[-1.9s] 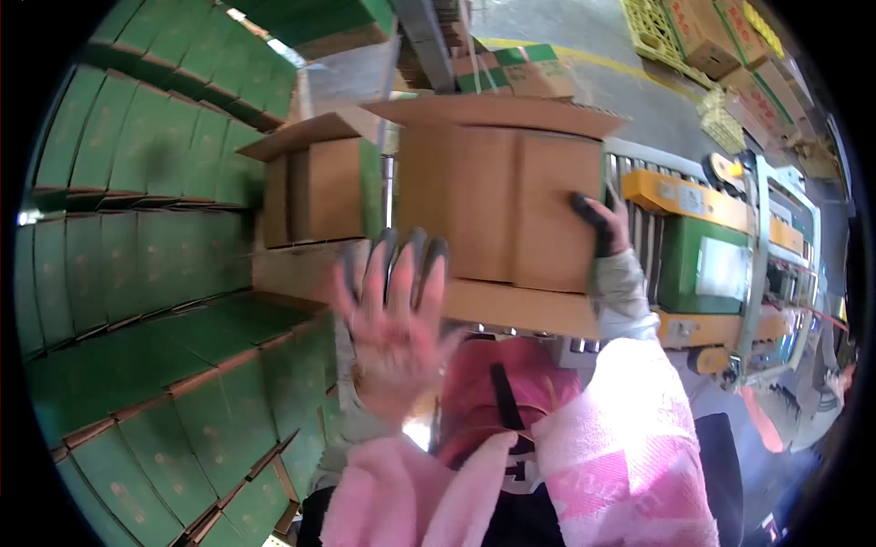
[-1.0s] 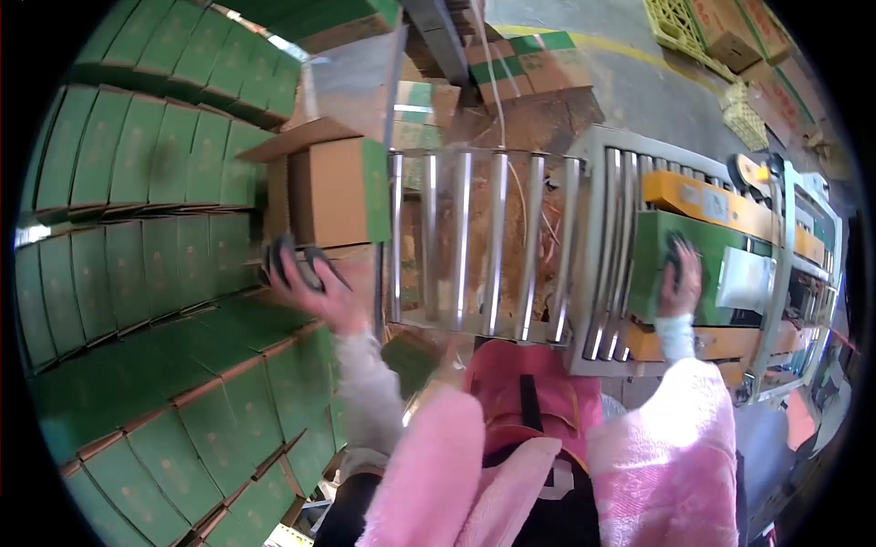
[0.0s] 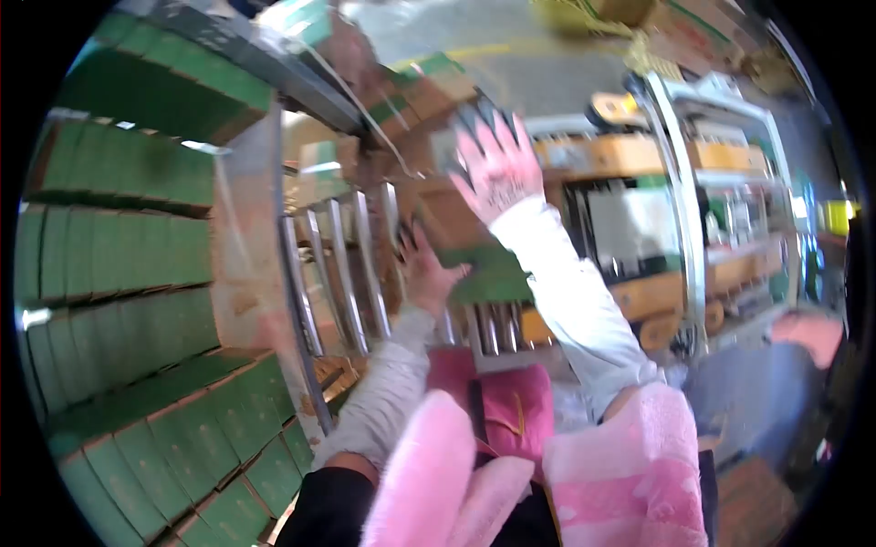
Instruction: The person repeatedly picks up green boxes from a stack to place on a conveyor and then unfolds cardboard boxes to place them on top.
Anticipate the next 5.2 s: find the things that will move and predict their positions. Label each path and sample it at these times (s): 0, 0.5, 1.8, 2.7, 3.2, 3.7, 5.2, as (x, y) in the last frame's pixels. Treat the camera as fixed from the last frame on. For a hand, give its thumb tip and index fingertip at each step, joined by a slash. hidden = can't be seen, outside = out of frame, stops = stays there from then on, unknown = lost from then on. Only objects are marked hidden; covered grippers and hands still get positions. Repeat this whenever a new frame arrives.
green cardboard box: hidden (154, 101) (123, 148) (185, 286) stops
green cardboard box: hidden (169, 112) (158, 185) (219, 281) stops
green cardboard box: hidden (183, 121) (186, 200) (250, 277) stops
green cardboard box: hidden (194, 129) (210, 212) (277, 273) stops
left hand: (475, 266)/(427, 223) (180, 145)/(177, 146) (115, 230)/(116, 228) unknown
right hand: (460, 171)/(467, 131) (448, 188)/(445, 155) (239, 200)/(246, 152) unknown

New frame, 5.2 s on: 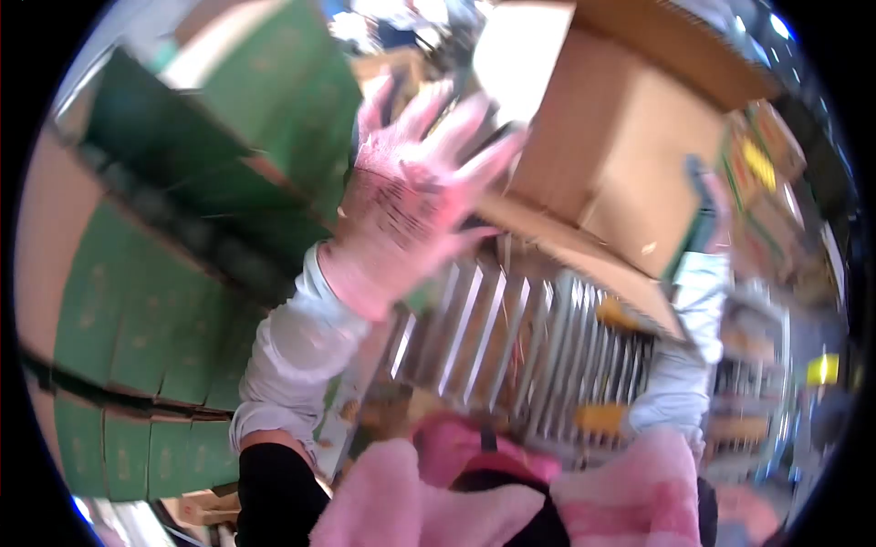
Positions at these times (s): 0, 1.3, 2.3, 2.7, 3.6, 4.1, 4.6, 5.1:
green cardboard box: (219, 116) (231, 13) (607, 350) (657, 356) hidden hidden hidden hidden
green cardboard box: (315, 118) (315, 118) (315, 118) (291, 92) (581, 336) (596, 348) (644, 332) (644, 332)
green cardboard box: (304, 152) (304, 152) (304, 152) (304, 152) (304, 152) (304, 152) (301, 125) (563, 302)
right hand: (684, 206)/(664, 187) (403, 20)/(403, 17) (595, 368)/(597, 348) (471, 211)/(478, 188) (598, 314)/(613, 293) (589, 374)/(588, 353) (427, 174)/(419, 168) (615, 320)/(613, 309)

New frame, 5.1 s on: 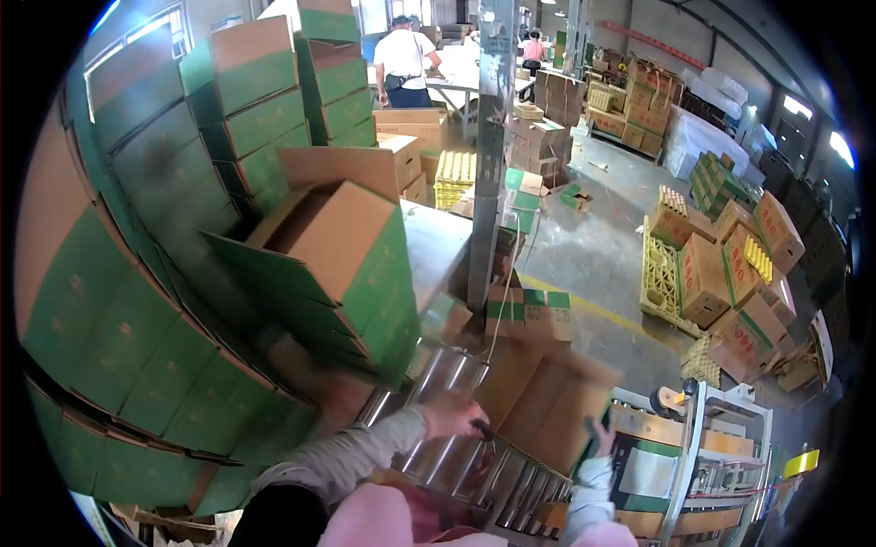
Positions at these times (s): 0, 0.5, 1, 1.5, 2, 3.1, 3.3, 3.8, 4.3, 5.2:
green cardboard box: (545, 408) (578, 446) (646, 476) (646, 476) hidden hidden hidden hidden hidden hidden
green cardboard box: (322, 246) (322, 246) (333, 231) (547, 434) (581, 461) (674, 469) hidden hidden hidden hidden
green cardboard box: (345, 310) (345, 310) (345, 310) (345, 310) (345, 310) (582, 443) (587, 456) (631, 455) (631, 455) hidden
green cardboard box: (360, 336) (360, 336) (360, 336) (360, 336) (360, 336) (360, 336) (360, 336) (366, 289) (559, 441) (624, 446)
green cardboard box: (372, 356) (372, 356) (372, 356) (372, 356) (372, 356) (372, 356) (372, 356) (372, 356) (372, 356) (370, 314)
left hand: (481, 437)/(486, 424) (542, 452)/(523, 416) (296, 250)/(291, 244) (503, 456)/(503, 440) (546, 453)/(534, 422) (551, 453)/(550, 418) (549, 458)/(529, 430) (368, 328)/(368, 317) (522, 464)/(530, 437) (379, 349)/(376, 335)
right hand: (594, 427)/(594, 415) (562, 455)/(573, 433) (456, 291)/(450, 279) (588, 444)/(599, 430) (572, 469)/(580, 449) (601, 412)/(625, 394) (568, 462)/(579, 443) (430, 317)/(427, 316) (593, 449)/(607, 441) (432, 334)/(439, 330)

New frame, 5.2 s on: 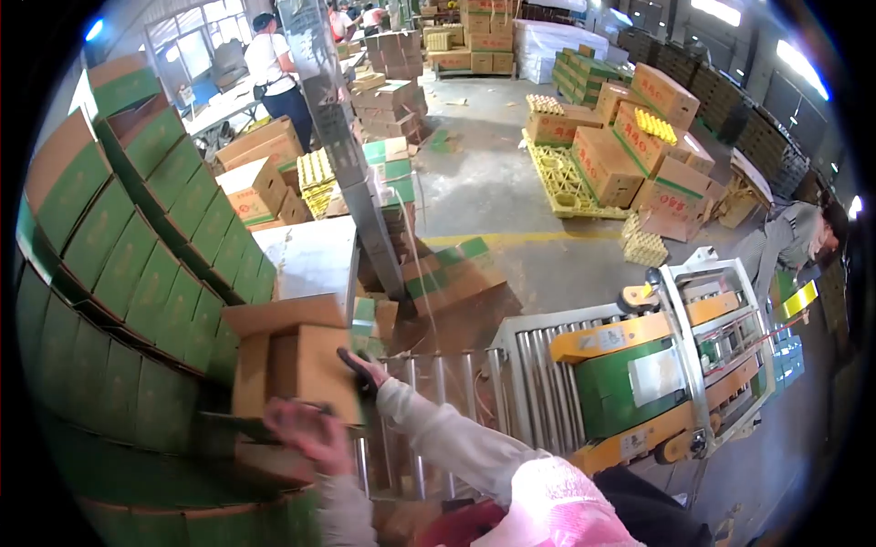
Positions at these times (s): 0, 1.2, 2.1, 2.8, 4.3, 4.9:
green cardboard box: (294, 376) (612, 392) hidden hidden hidden hidden
green cardboard box: hidden (310, 396) (544, 405) hidden hidden hidden
green cardboard box: hidden hidden hidden (243, 357) (332, 391) (332, 391)
left hand: (319, 421)/(307, 409) (315, 413)/(312, 411) (549, 410)/(512, 388) (225, 365)/(205, 383) unknown
right hand: (365, 363)/(370, 351) (478, 381)/(482, 364) (566, 385)/(567, 362) (249, 318)/(251, 312) (155, 94)/(154, 106) (577, 388)/(585, 362)

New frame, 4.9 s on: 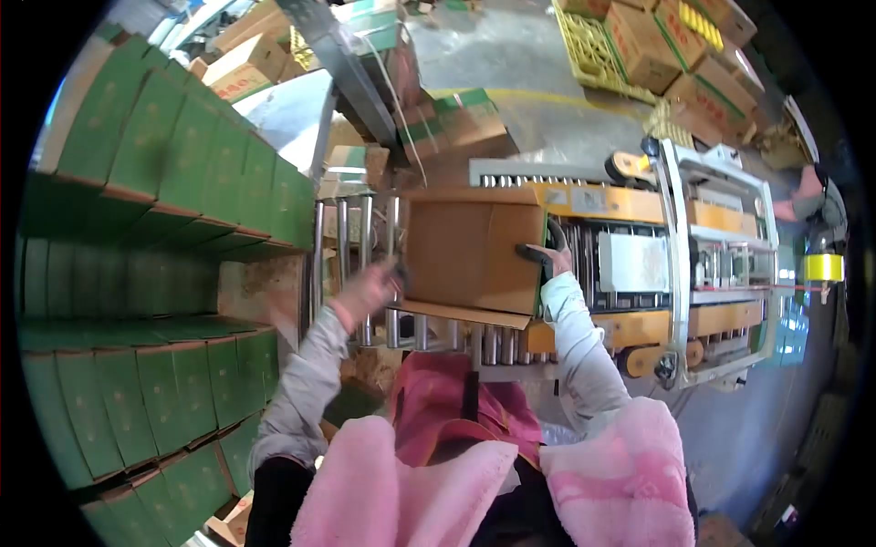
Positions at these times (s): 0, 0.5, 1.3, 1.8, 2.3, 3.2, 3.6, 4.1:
green cardboard box: (472, 256) (510, 252) (590, 258) (634, 262) hidden hidden hidden hidden
green cardboard box: (103, 116) (103, 116) hidden (484, 259) (519, 266) (618, 274) hidden hidden
green cardboard box: (153, 144) (153, 144) (153, 144) (153, 144) (153, 144) (426, 190) (497, 244) (569, 273)
green cardboard box: (194, 164) (194, 164) (194, 164) (194, 164) (194, 164) (194, 164) (194, 164) (153, 160)
left hand: (407, 289)/(410, 265) (481, 273)/(442, 240) unknown
right hand: (529, 248)/(546, 221) (487, 250)/(494, 213) (143, 0)/outside (541, 251)/(549, 232) (521, 284)/(520, 258) (510, 195)/(520, 173) (509, 200)/(523, 168) (391, 193)/(400, 169)

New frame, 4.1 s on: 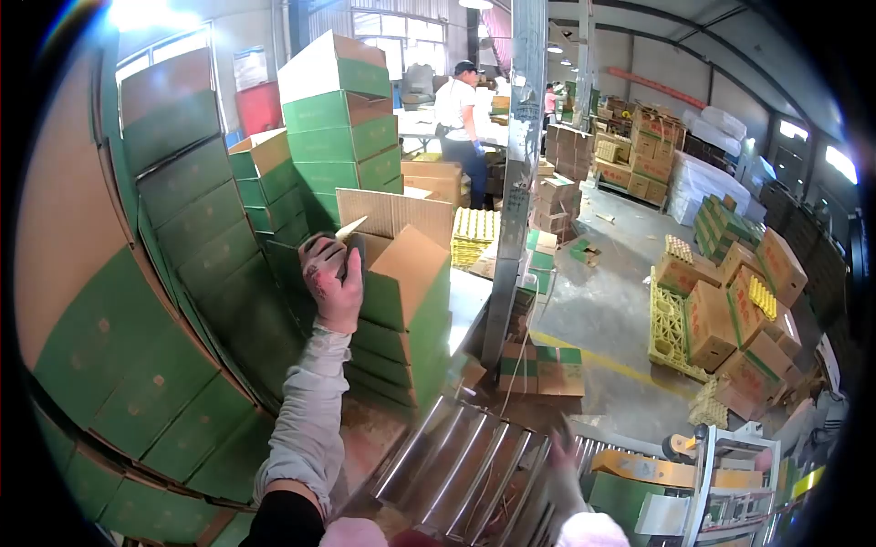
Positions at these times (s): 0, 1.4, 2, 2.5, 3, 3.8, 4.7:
green cardboard box: (383, 267) (621, 505) (661, 513) hidden hidden hidden hidden
green cardboard box: (394, 335) (403, 298) (558, 449) (602, 491) (621, 487) hidden hidden
green cardboard box: (400, 365) (400, 365) (400, 365) (400, 365) (397, 318) (594, 489) (659, 480)
green cardboard box: (404, 387) (404, 387) (404, 387) (404, 387) (404, 387) (404, 387) (497, 417)
left hand: (351, 250)/(350, 250) (356, 313)/(354, 300) (500, 486)/(505, 470) (563, 494)/(544, 465) (412, 335)/(403, 342) (574, 504)/(575, 462) (494, 474)/(489, 439)
right hand: (549, 431)/(559, 417) (592, 491)/(600, 480) (594, 469)/(602, 454) (578, 505)/(589, 485) (487, 381)/(478, 380) (608, 464)/(625, 442) (541, 432)/(548, 421)

